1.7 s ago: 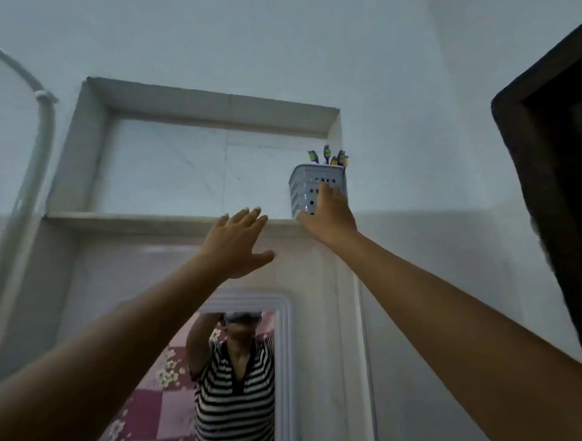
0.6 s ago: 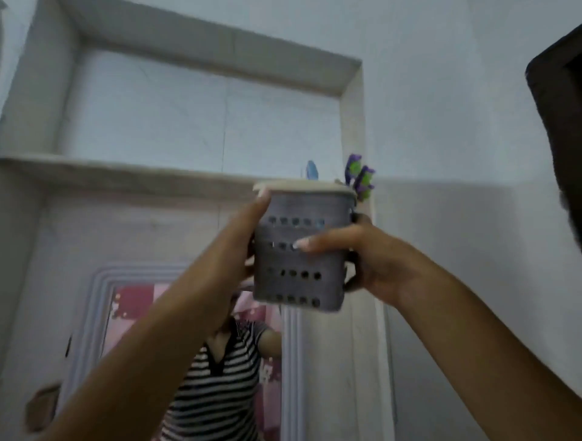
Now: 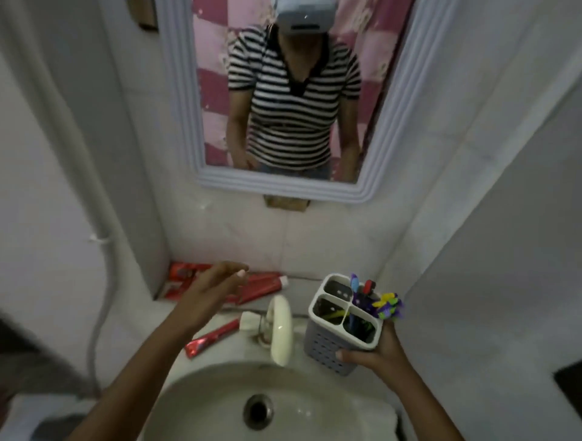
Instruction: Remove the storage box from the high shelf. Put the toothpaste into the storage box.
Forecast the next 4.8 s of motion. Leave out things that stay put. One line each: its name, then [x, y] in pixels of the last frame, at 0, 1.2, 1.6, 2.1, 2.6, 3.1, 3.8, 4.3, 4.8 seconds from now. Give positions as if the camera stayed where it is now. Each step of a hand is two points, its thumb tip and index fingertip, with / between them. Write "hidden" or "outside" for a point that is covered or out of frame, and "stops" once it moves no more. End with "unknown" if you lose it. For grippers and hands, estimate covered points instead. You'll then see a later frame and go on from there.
gray perforated storage box with toothbrushes: [343, 326] [329, 332] [326, 335] stops
red toothpaste tube with white cap: [257, 289] [279, 251] [317, 295] [318, 314] [318, 312] [315, 312] [312, 314] stops
large red Closeup toothpaste tube: [188, 271] [188, 271] [188, 271] [188, 271] [188, 271] [188, 271] [188, 271] [197, 270] [232, 253]
left hand: [244, 274]/[250, 272] [277, 261]/[279, 241] [309, 288]/[325, 280] [327, 298]/[332, 300] [320, 299]/[319, 300] [314, 306]/[317, 300] [217, 333]/[214, 325] [220, 277]/[222, 267] [230, 266]/[230, 254]
right hand: [339, 364]/[354, 313] [329, 369]/[329, 330] [329, 371]/[328, 337] [326, 371]/[336, 321] [325, 371]/[332, 329] stops

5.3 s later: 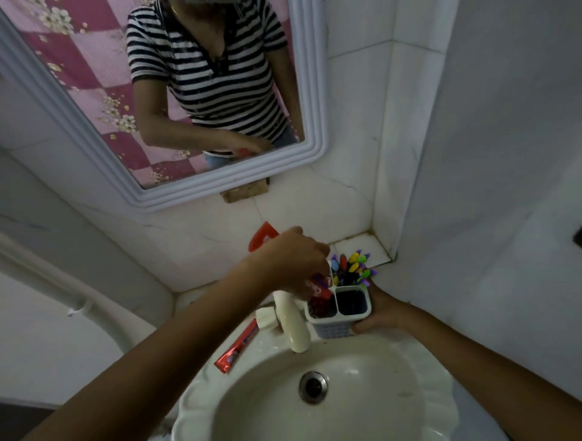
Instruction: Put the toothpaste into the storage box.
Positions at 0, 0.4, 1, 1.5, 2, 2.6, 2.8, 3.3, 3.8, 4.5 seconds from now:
large red Closeup toothpaste tube: [289, 257] [321, 303] [318, 302] [317, 302] [316, 308] [324, 307] [323, 307] [319, 304] stops
slim red toothpaste tube: [236, 346] [236, 346] [236, 346] [244, 317] [302, 288] hidden hidden hidden hidden hidden
small red toothpaste tube: [210, 305] [210, 305] [210, 305] [210, 305] [210, 305] [210, 305] [210, 305] [210, 305] [217, 305] [327, 299]
left hand: [313, 290]/[324, 272] [306, 302]/[315, 281] [231, 291]/[234, 287] [241, 326]/[236, 334] [299, 282]/[300, 272] [315, 286]/[313, 265] [311, 279]/[313, 258] [251, 270]/[247, 270] [226, 308]/[220, 303] [333, 298]/[325, 284]

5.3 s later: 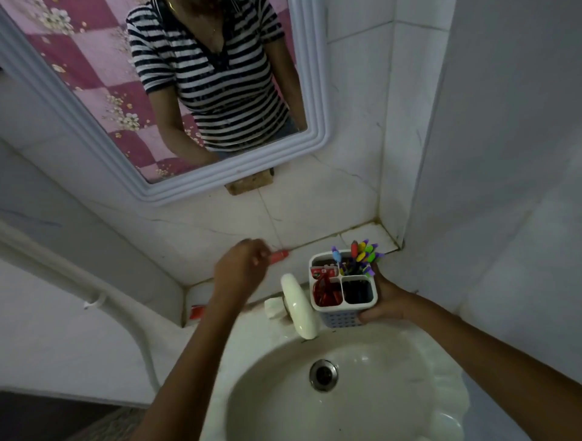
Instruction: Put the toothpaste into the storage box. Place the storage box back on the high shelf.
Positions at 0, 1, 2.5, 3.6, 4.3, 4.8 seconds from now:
gray perforated storage box with toothbrushes: [343, 289] [344, 291] [342, 292] [375, 100] hidden hidden
red toothpaste tube with white cap: [324, 271] [324, 271] [321, 272] outside hidden hidden
large red Closeup toothpaste tube: [326, 291] [327, 292] [324, 292] [324, 5] hidden hidden
small red toothpaste tube: [197, 312] [307, 257] hidden hidden hidden hidden
small orange-red toothpaste tube: [276, 257] hidden [353, 252] hidden hidden hidden
left hand: [268, 257]/[270, 255] [317, 258]/[310, 246] [337, 260]/[345, 249] [294, 16]/[336, 11] unknown
right hand: [361, 322]/[358, 262] [360, 324]/[357, 264] [359, 324]/[354, 271] [374, 102]/[399, 30] unknown

